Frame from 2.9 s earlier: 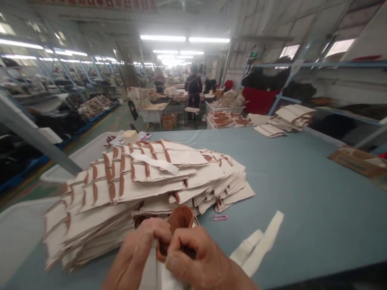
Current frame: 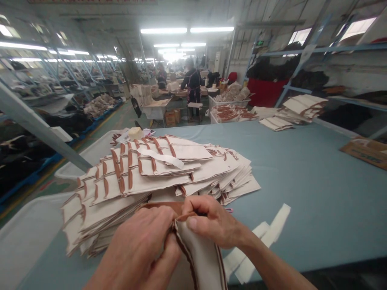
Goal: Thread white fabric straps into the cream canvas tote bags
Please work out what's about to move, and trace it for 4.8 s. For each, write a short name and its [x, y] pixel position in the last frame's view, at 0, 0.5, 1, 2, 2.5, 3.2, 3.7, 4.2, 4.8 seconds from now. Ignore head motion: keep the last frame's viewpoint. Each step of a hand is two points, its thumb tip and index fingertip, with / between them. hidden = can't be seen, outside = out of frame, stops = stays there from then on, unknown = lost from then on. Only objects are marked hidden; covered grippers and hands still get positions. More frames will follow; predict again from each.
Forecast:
cream canvas bag with brown lining and white strap: [192, 254] [190, 255] [188, 254] [184, 267] [186, 269] [185, 272] [188, 270] [190, 274] [188, 274]
left hand: [170, 230]/[172, 245] [180, 231]/[176, 242] [176, 227]/[172, 238] [171, 234]/[181, 240] [175, 229]/[172, 245] [167, 238]/[163, 247] [172, 234]/[170, 249] [165, 240]/[180, 244] [162, 248]/[181, 250]
right hand: [187, 227]/[196, 225] [193, 228]/[199, 227] [189, 228]/[195, 227] [184, 236]/[191, 239] [190, 234]/[193, 238] [184, 238]/[191, 242] [187, 242]/[195, 238] [188, 239]/[194, 241] [185, 247]/[186, 252]

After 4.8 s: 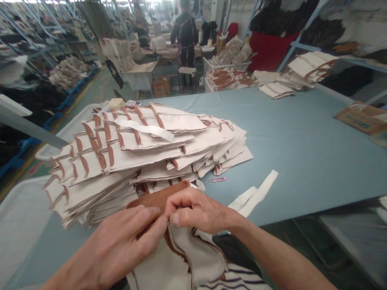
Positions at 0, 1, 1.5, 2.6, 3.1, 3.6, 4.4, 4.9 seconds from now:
cream canvas bag with brown lining and white strap: [177, 246] [170, 243] [171, 235] [180, 234] [186, 247] [192, 242] [190, 236] [187, 232]
left hand: [149, 224]/[170, 223] [161, 225]/[151, 236] [160, 231]/[150, 250] [134, 236]/[147, 240] [166, 219]/[172, 221] [181, 214]/[177, 229] [176, 204]/[172, 221] [173, 198]/[175, 216]
right hand: [172, 223]/[174, 226] [178, 219]/[171, 228] [175, 230]/[179, 240] [198, 195]/[205, 204] [171, 224]/[186, 216] [179, 220]/[189, 207] [179, 202]/[180, 204] [182, 191]/[190, 204]

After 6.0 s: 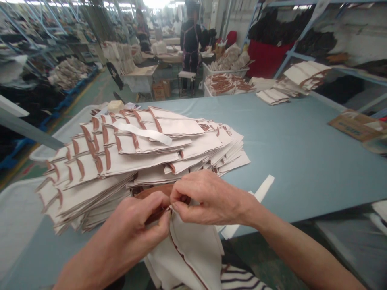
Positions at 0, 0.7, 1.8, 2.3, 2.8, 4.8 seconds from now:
left hand: [164, 211]/[165, 224] [161, 209]/[157, 226] [152, 210]/[154, 219] [150, 217]/[158, 227] unknown
right hand: [179, 202]/[179, 209] [177, 211]/[175, 208] [166, 214]/[173, 215] [169, 221]/[170, 220] [167, 217]/[172, 220] [193, 220]/[197, 214]

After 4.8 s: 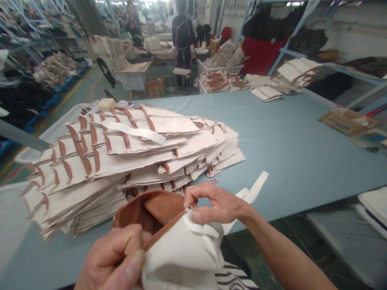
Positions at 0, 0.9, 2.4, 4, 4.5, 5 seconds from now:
cream canvas bag with brown lining and white strap: [172, 246] [168, 254] [183, 251] hidden [61, 278] outside
left hand: [137, 247]/[121, 280] [143, 223]/[160, 231] [167, 228]/[151, 258] unknown
right hand: [186, 222]/[191, 215] [159, 232]/[168, 232] [170, 219]/[181, 217] [144, 228]/[137, 225] [160, 221]/[165, 229] [174, 214]/[180, 222]

